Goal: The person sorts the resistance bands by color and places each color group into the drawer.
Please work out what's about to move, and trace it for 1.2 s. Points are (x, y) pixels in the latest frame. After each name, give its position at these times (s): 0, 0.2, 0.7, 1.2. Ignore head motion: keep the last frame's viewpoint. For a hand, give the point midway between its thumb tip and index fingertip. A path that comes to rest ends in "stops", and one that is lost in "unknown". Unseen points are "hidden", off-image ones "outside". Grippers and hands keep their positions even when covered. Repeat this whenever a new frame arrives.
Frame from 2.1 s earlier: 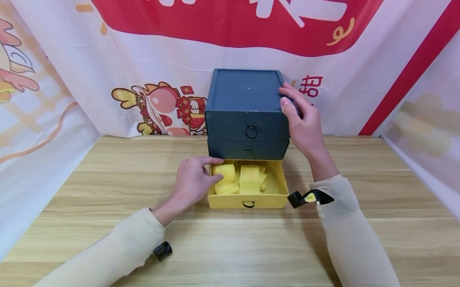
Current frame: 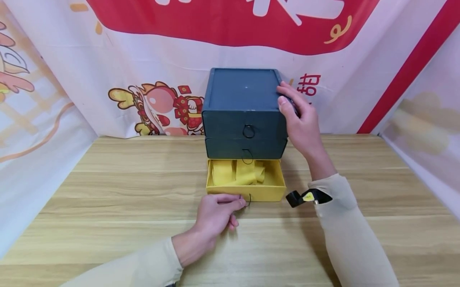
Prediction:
yellow drawer with ring handle: (246, 184) (246, 180) (244, 173) (244, 168)
left hand: (242, 199) (241, 193) (240, 180) (239, 172)

